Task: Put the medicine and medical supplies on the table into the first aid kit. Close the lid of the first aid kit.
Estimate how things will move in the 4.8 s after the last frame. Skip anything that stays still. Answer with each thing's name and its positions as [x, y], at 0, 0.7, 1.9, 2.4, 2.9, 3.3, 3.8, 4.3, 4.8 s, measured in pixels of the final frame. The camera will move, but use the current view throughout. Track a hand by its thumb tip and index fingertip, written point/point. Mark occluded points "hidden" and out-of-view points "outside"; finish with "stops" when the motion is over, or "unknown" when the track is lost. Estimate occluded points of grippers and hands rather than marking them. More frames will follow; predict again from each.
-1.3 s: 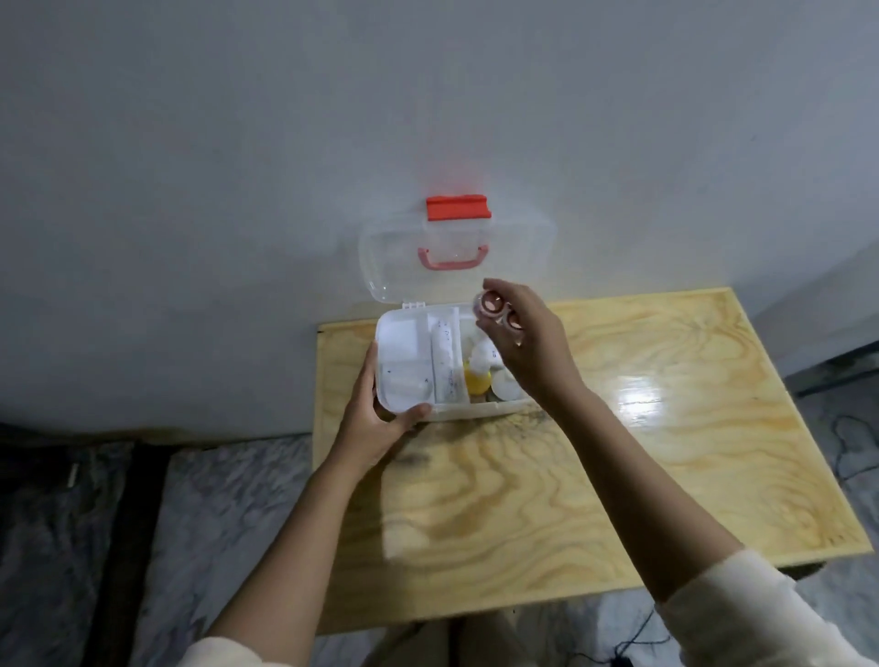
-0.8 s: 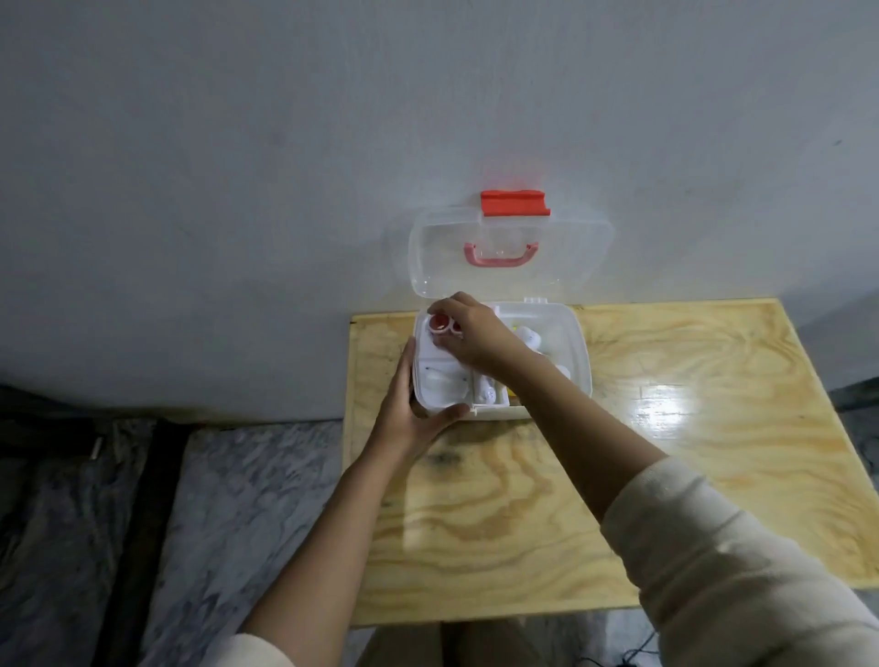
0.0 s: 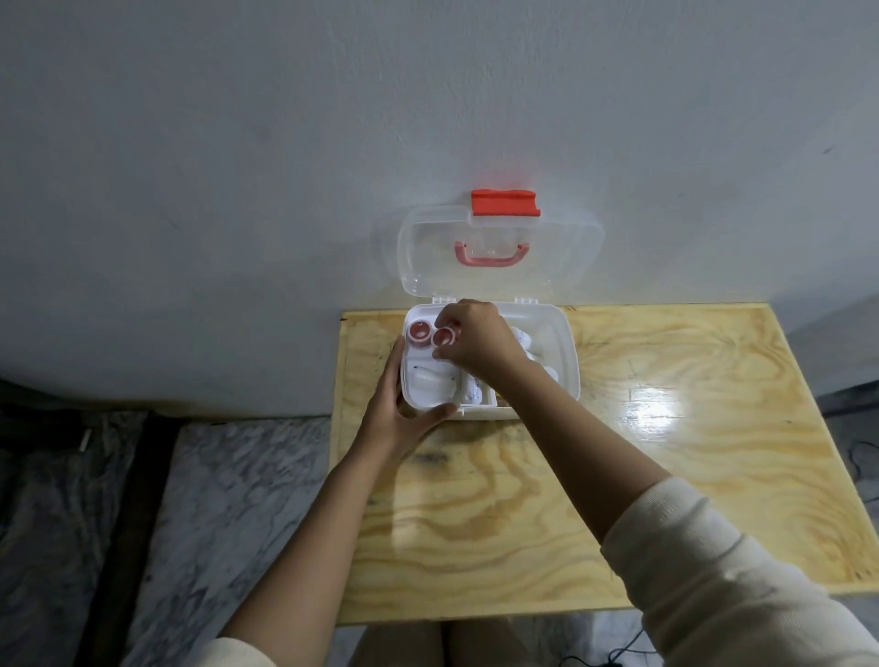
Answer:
pink contact lens case: [433, 334] [433, 334] [477, 342] stops
clear plastic first aid kit with red handle and latch: [492, 358] [492, 358] [500, 348] [505, 354] [510, 355] [511, 353] [528, 347] [543, 339] [542, 330]
left hand: [460, 404]/[417, 331] [462, 405]/[414, 329] [475, 404]/[422, 335] [485, 407]/[437, 338] [470, 378]/[431, 336] [475, 372]/[432, 331] [496, 368]/[452, 325] [504, 355]/[465, 316] [505, 346]/[469, 307]
right hand: [436, 349]/[438, 323] [441, 349]/[441, 330] [576, 343]/[588, 307] [567, 394]/[581, 368] [563, 395]/[554, 382] [533, 415]/[529, 401] [541, 398]/[550, 347] [559, 389]/[568, 342] [561, 385]/[567, 334]

